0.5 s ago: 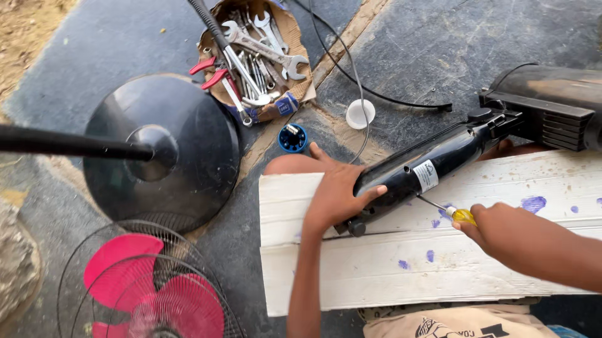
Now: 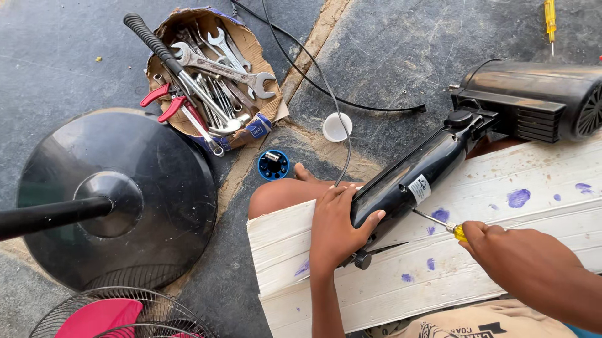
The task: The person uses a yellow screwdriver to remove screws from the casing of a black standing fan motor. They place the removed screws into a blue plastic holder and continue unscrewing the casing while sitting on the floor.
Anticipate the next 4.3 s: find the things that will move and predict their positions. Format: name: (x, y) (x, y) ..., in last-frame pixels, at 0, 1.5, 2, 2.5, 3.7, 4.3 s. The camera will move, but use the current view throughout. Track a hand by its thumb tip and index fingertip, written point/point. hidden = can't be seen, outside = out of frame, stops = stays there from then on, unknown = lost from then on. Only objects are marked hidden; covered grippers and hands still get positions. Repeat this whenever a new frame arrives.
yellow-handled screwdriver: (457, 231) (508, 256) (505, 240) (510, 240) (506, 241) (511, 234)
left hand: (382, 212)/(358, 187) (438, 241)/(414, 221) (464, 233)/(477, 224) (477, 236)/(487, 222) (500, 237)/(469, 225) (506, 240)/(501, 228)
right hand: (472, 247)/(488, 243) outside/(553, 300) outside/(575, 299) (542, 270)/(567, 245) (522, 272)/(544, 251) (526, 257)/(562, 233)

